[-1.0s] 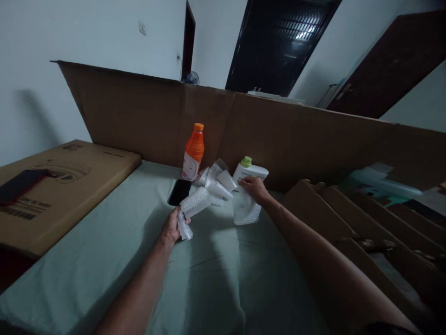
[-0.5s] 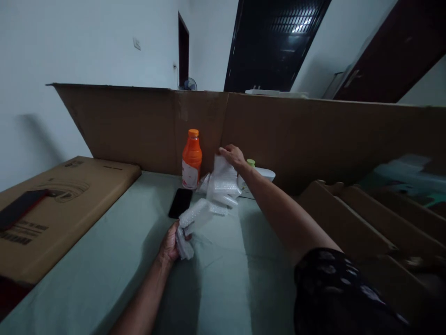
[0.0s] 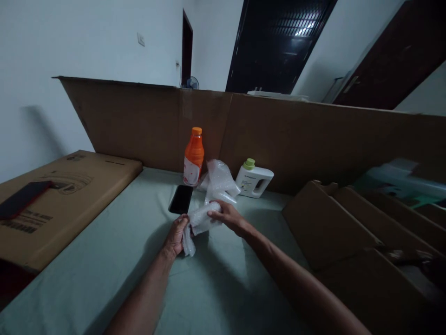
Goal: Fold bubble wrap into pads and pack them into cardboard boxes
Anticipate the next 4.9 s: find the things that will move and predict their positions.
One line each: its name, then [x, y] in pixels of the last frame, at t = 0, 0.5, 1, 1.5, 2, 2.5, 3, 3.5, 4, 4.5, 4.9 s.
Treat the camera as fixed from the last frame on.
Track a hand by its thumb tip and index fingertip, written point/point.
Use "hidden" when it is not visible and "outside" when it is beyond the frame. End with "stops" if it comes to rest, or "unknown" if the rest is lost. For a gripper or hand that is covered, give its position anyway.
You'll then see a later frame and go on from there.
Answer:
clear bubble wrap piece: [203, 217] [212, 169] [212, 172] [216, 174] hidden hidden hidden hidden hidden hidden hidden
clear bubble wrap piece: [188, 241] [187, 236] [186, 229] [203, 197] [221, 173] [219, 176] stops
left hand: [191, 215]/[187, 218] [187, 208]/[189, 214] [176, 205]/[187, 212] [173, 209]/[186, 210] [182, 211]/[189, 210] [184, 213]/[190, 210] [183, 211]/[189, 210] [194, 218]/[195, 217] [226, 265]/[222, 243] outside/[226, 298] outside/[223, 330]
right hand: [208, 211]/[208, 210] [216, 170]/[215, 164] [204, 189]/[203, 182] [206, 203]/[207, 191] [225, 184]/[224, 175] [224, 182]/[228, 178] [230, 234]/[227, 228] [227, 234]/[226, 230] [221, 238]/[220, 225] [219, 289]/[220, 264] [220, 334]/[222, 296]

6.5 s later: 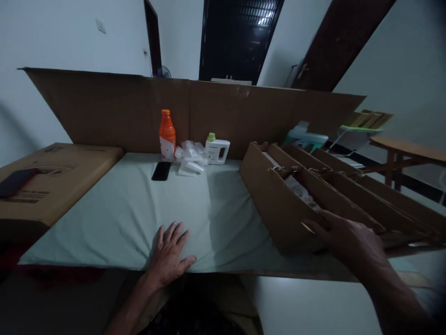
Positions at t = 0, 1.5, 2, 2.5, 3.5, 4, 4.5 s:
cardboard box with snack packets: [307, 212] [200, 226] [188, 188] [197, 195] [184, 195] [169, 191] [169, 187]
left hand: [191, 256]/[190, 232] [170, 229]/[166, 218] [171, 196]/[165, 186] [169, 203]/[165, 196] [159, 203]/[154, 202] [154, 204]/[151, 207] [154, 204]/[151, 207]
right hand: [305, 218]/[310, 220] [224, 267]/[231, 231] [207, 201]/[210, 186] [215, 164]/[211, 166] unknown

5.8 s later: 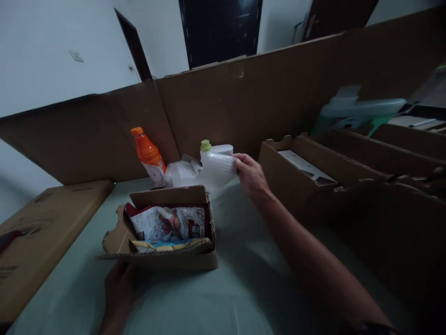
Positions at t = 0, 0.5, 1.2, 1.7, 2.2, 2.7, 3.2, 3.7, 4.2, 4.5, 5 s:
long bubble wrap strip: [215, 171] [242, 241] [242, 241] [244, 260] [236, 283] [206, 287] [204, 280] [203, 275] [208, 277] [202, 288] outside
cardboard box with snack packets: [166, 233] [160, 238] [168, 220] [165, 222] [165, 222] [165, 222] [172, 216] [179, 213] stops
left hand: [135, 259]/[137, 258] [132, 270]/[137, 249] [152, 252]/[145, 231] [159, 320]/[165, 293] outside/[199, 302] [133, 308]/[153, 301] [157, 245]/[151, 222] [175, 293]/[179, 266] [151, 299]/[152, 278] [141, 299]/[144, 291] [179, 256]/[188, 246]
right hand: [234, 160]/[232, 159] [255, 272]/[246, 246] [230, 229]/[228, 214] [272, 285]/[266, 270] outside [231, 328]/[229, 323] [206, 236]/[209, 221] [209, 269]/[203, 253] [264, 250]/[259, 237] [257, 266]/[255, 260] outside

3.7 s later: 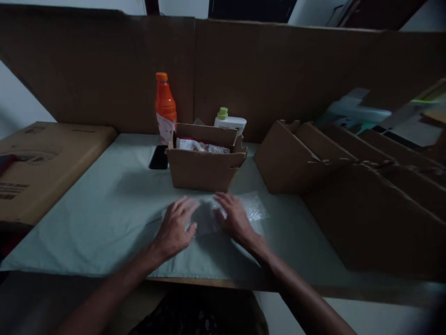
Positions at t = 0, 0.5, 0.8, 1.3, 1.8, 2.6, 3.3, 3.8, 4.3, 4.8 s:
long bubble wrap strip: [210, 213] [211, 217] [208, 222] [207, 269] [198, 252] [196, 235] [194, 232] [193, 229] [190, 252] [188, 248]
left hand: [190, 220]/[195, 203] [168, 224]/[168, 212] [161, 222]/[164, 218] [193, 199]/[200, 193] [180, 294]/[190, 246] [189, 276]/[192, 254] [187, 267]/[191, 250] [178, 244]/[179, 231] [190, 258]/[194, 245] [191, 246]/[191, 238]
right hand: [216, 209]/[211, 199] [258, 204]/[255, 197] [252, 212]/[249, 209] outside/[216, 326] [229, 289]/[210, 274] [213, 270]/[202, 267] [210, 260]/[200, 253] [205, 250]/[198, 240] [203, 254]/[203, 242] [200, 261]/[195, 238]

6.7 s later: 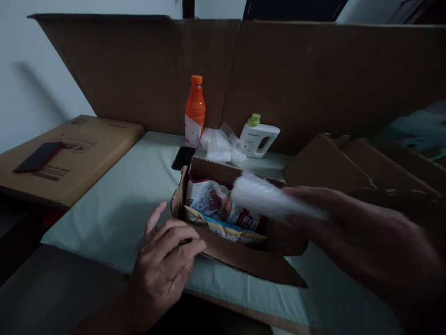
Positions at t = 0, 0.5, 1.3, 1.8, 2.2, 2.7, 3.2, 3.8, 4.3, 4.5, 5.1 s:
long bubble wrap strip: [268, 197] [208, 206] [219, 221] [219, 221] [219, 221] [219, 221] hidden hidden hidden hidden hidden
cardboard box with snack packets: [233, 219] [220, 208] [229, 210] [235, 217] [206, 213] [170, 187] [86, 128] [110, 114] [109, 112] stops
left hand: [189, 243]/[206, 247] [190, 241]/[206, 243] [186, 227]/[180, 205] [208, 254]/[199, 226] [166, 260]/[142, 213] [150, 231]/[118, 193] [91, 157]/[41, 143] [116, 135]/[88, 125] [127, 142]/[100, 130] [141, 166]/[132, 153] [140, 174]/[141, 166]
right hand: [275, 207]/[264, 190] [230, 207]/[221, 204] [253, 253]/[254, 238] [265, 249]/[266, 245] [234, 236]/[234, 221] [196, 198]/[200, 188] [106, 162]/[107, 141] [142, 188]/[135, 182] [143, 185]/[137, 182] [141, 183]/[132, 181] [131, 202]/[132, 189]

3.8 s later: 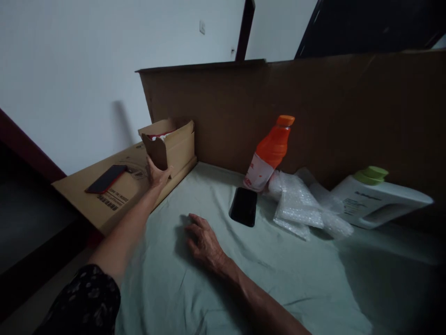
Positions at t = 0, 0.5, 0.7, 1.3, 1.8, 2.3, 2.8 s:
left hand: [170, 168]/[148, 156] [180, 178]/[158, 163] [192, 212]/[184, 192] [190, 223]/[190, 209] [211, 266]/[211, 241] [216, 287]/[215, 258] [213, 292]/[214, 261]
right hand: [189, 242]/[182, 231] [191, 239]/[183, 233] [189, 237]/[179, 230] [175, 263]/[177, 242] outside outside outside

